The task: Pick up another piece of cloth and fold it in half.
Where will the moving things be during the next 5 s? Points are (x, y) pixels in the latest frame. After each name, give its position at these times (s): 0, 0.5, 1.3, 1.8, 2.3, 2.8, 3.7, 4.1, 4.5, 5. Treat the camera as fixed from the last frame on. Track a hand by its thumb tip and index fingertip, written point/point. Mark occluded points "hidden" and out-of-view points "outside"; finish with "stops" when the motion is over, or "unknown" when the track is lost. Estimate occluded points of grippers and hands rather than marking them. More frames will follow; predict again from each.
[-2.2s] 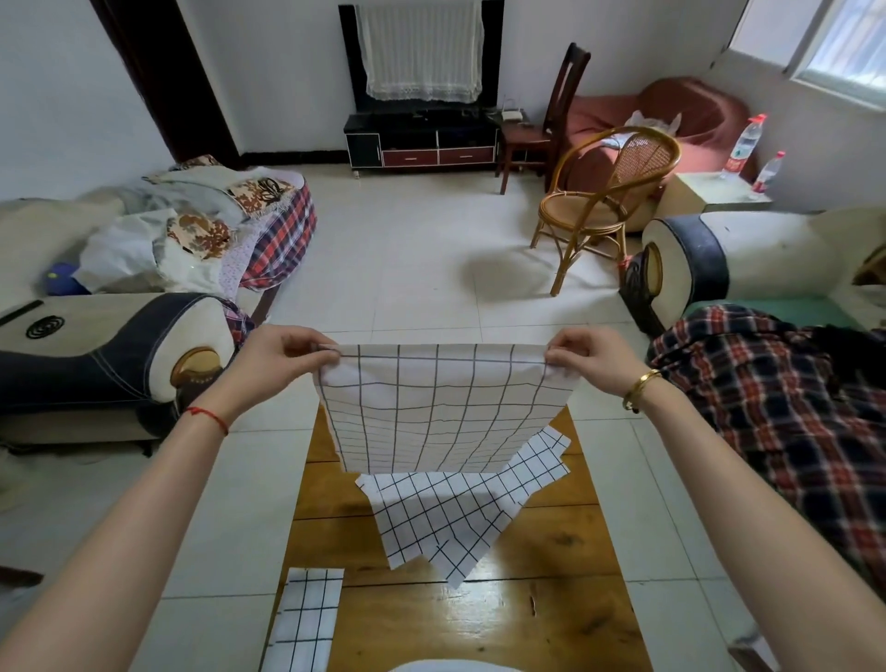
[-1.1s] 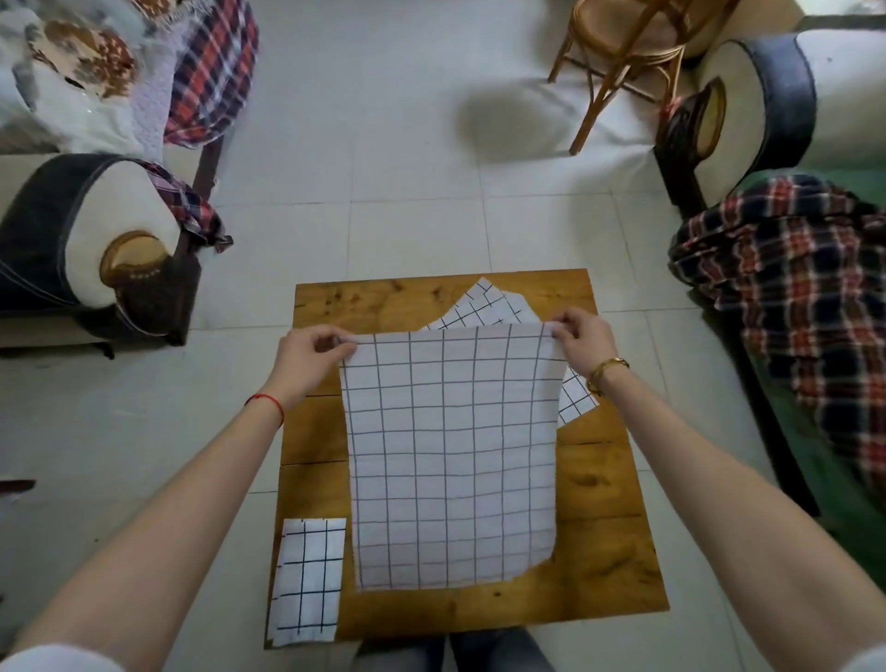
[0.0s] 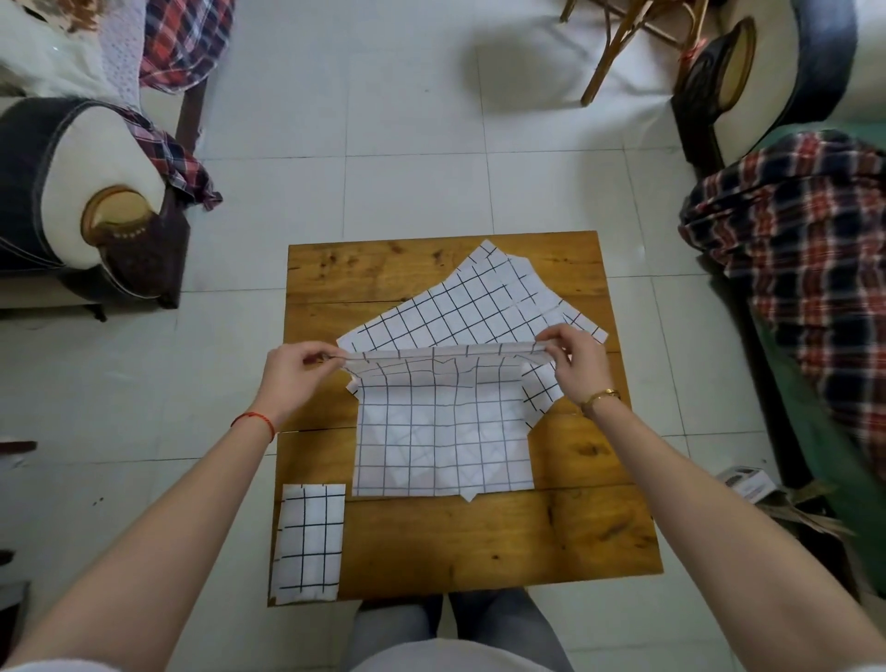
white cloth with black grid: (446, 402) (439, 433) (439, 434) (440, 434) (445, 428) (445, 427) (442, 419) stops
left hand: (344, 359)/(348, 352) (356, 462)/(362, 457) (347, 410)/(352, 405) (374, 379)/(365, 379) (367, 372)/(362, 374) (374, 373)/(368, 375) (381, 400)/(374, 367) (381, 408)/(372, 371) (382, 409)/(372, 371) (373, 405)/(365, 377)
right hand: (552, 345)/(539, 340) (536, 459)/(527, 458) (528, 397)/(530, 402) (508, 369)/(515, 384) (516, 365)/(517, 376) (515, 366)/(522, 376) (418, 384)/(415, 360) (397, 397)/(395, 368) (500, 387)/(507, 359) (489, 382)/(497, 357)

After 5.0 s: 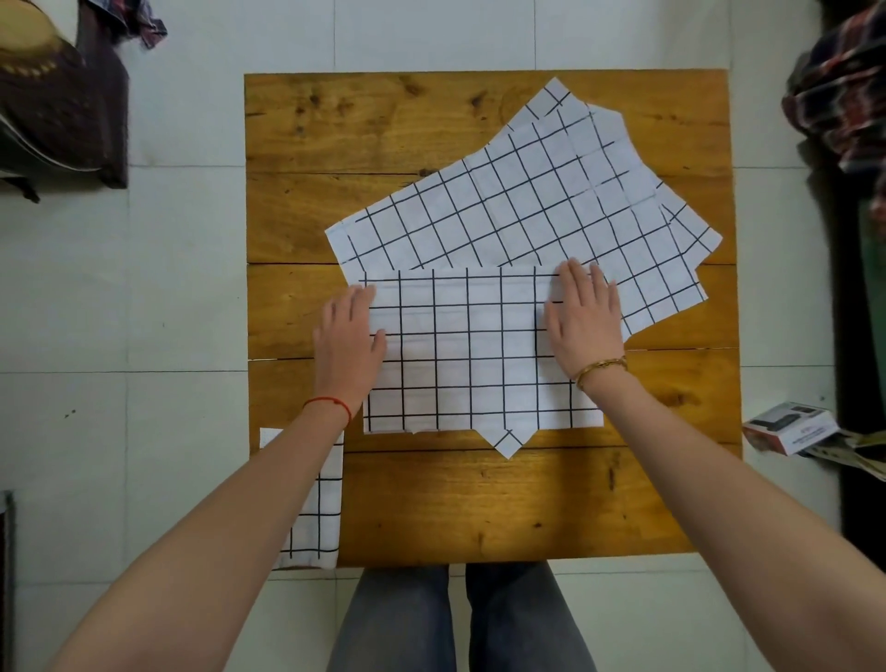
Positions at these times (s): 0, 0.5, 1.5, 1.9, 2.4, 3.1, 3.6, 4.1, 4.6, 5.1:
white cloth with black grid: (482, 349) (481, 349) (466, 351) (491, 343) (515, 348) stops
left hand: (382, 328)/(371, 287) (380, 367)/(371, 376) (388, 373)/(378, 377) (464, 367)/(454, 301) (522, 378)/(518, 326) (462, 365)/(468, 311) (455, 335)/(463, 278) (460, 330)/(464, 274) (458, 334)/(466, 286) (447, 426)/(462, 375)
right hand: (552, 303)/(566, 266) (484, 375)/(479, 331) (467, 381)/(470, 324) (460, 371)/(465, 320) (575, 318)/(576, 358) (567, 341)/(579, 340) (494, 312)/(489, 268) (543, 315)/(549, 277) (510, 318)/(501, 287) (508, 333)/(496, 288)

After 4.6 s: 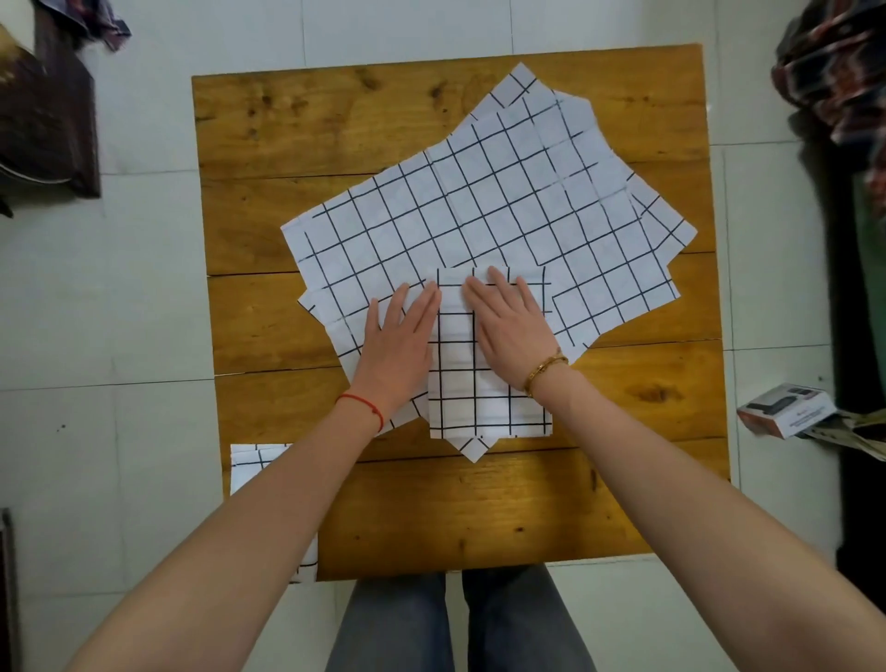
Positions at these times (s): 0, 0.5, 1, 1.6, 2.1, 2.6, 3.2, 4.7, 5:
white cloth with black grid: (490, 353) (487, 353) (487, 355) (484, 352) (482, 350) (478, 348) (469, 382) stops
left hand: (428, 339)/(433, 288) (420, 433)/(434, 381) (415, 464)/(432, 422) (426, 354)/(412, 344) (425, 349)/(416, 337) (411, 345)/(406, 334) (395, 346)/(418, 338) (397, 441)/(413, 404) (388, 464)/(406, 420)
right hand: (479, 320)/(471, 288) (480, 335)/(465, 289) (486, 324)/(480, 281) (545, 333)/(553, 332) (532, 334)/(547, 346) (530, 341)/(538, 338) (551, 342)/(519, 343) (467, 422)/(461, 387) (444, 458)/(435, 416)

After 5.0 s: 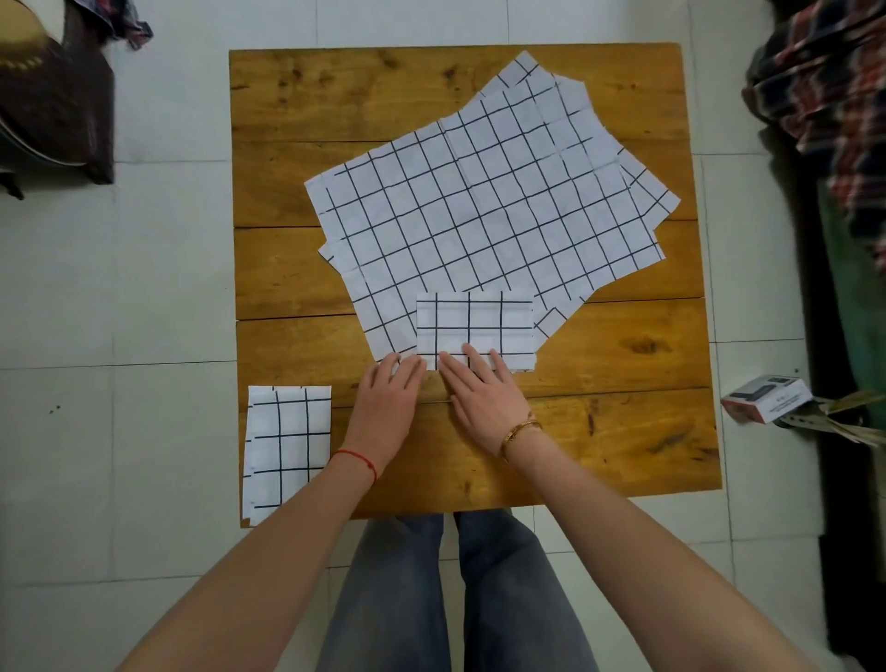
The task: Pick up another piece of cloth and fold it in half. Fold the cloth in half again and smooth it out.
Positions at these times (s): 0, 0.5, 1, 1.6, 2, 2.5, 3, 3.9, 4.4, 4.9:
white cloth with black grid: (475, 331) (475, 331) (471, 331) (471, 336) (460, 293) (436, 357) (394, 443) (372, 450) stops
left hand: (400, 405)/(417, 365) (399, 402)/(419, 362) (418, 354)/(408, 346) (420, 348)/(416, 345) (422, 312)/(418, 320) (402, 371)/(399, 361) (358, 464)/(342, 438) (326, 470)/(316, 444) (331, 358)/(331, 332) (317, 272)/(328, 242)
right hand: (453, 398)/(444, 361) (529, 391)/(527, 372) (494, 289)/(494, 280) (492, 301)/(486, 300) (492, 280)/(495, 275) (472, 355)/(478, 352) (435, 453)/(434, 455) (440, 443)/(438, 442) (445, 372)/(447, 367) (378, 354)/(397, 332)

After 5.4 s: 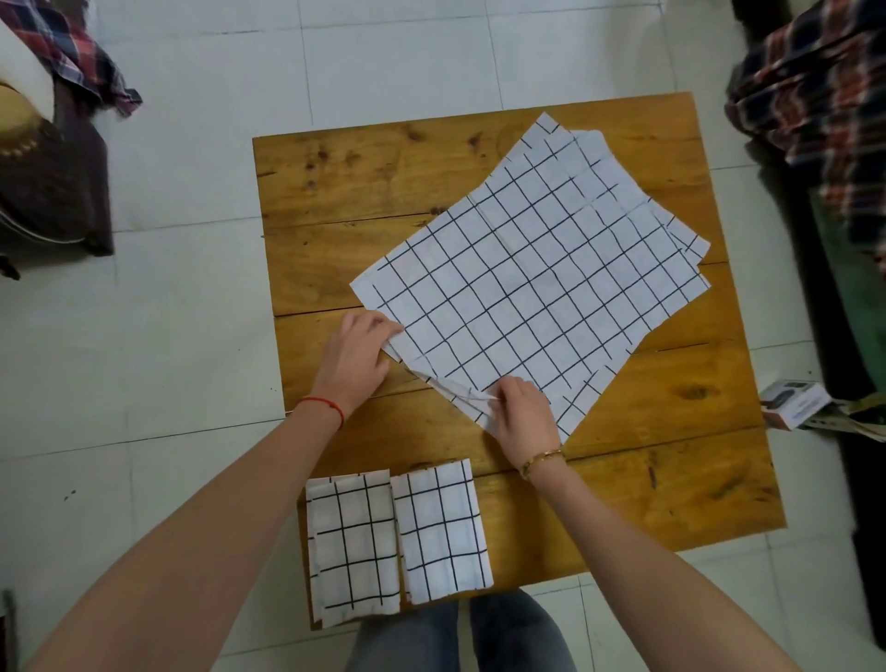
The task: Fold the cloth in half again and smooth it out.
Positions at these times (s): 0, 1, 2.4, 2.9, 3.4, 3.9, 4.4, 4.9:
white cloth with black grid: (523, 294) (554, 274) (692, 296) (626, 326) (555, 342) (537, 291) (534, 273) (528, 321)
left hand: (383, 352)/(400, 323) (444, 266)/(446, 266) (837, 482)/(796, 415) (613, 227)/(588, 213) (457, 187)/(462, 180) (426, 92)/(429, 95) (413, 148)/(421, 145) (438, 336)/(437, 333)
right hand: (496, 397)/(493, 397) (655, 296)/(649, 317) outside outside (776, 159)/(762, 176) (758, 94)/(739, 103) (754, 118)/(735, 125) (686, 276)/(670, 307)

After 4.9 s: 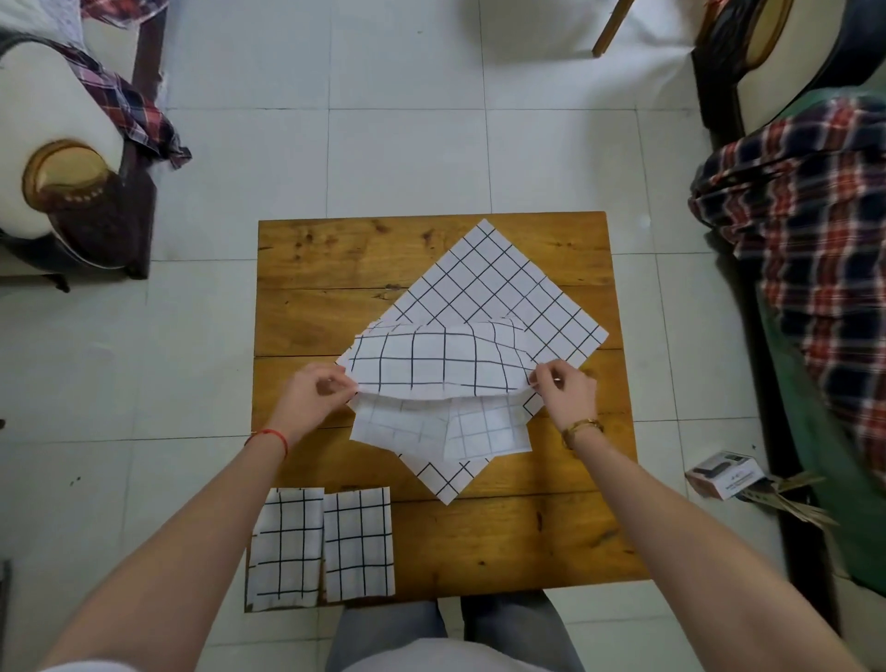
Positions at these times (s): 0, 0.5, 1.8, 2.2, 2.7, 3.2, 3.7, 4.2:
white cloth with black grid: (443, 381) (446, 389) (447, 390) (451, 391) (456, 364) stops
left hand: (354, 390)/(355, 387) (364, 359)/(366, 372) (405, 330)/(393, 317) (413, 331)/(411, 330) (376, 315)/(375, 317) (395, 348)/(397, 325) (394, 355)/(389, 315) (398, 361)/(386, 315)
right hand: (541, 364)/(533, 385) (536, 405)/(530, 428) (506, 333)/(510, 342) (509, 329)/(511, 337) (542, 308)/(539, 315) (479, 335)/(487, 311) (421, 346)/(422, 313) (450, 341)/(455, 311)

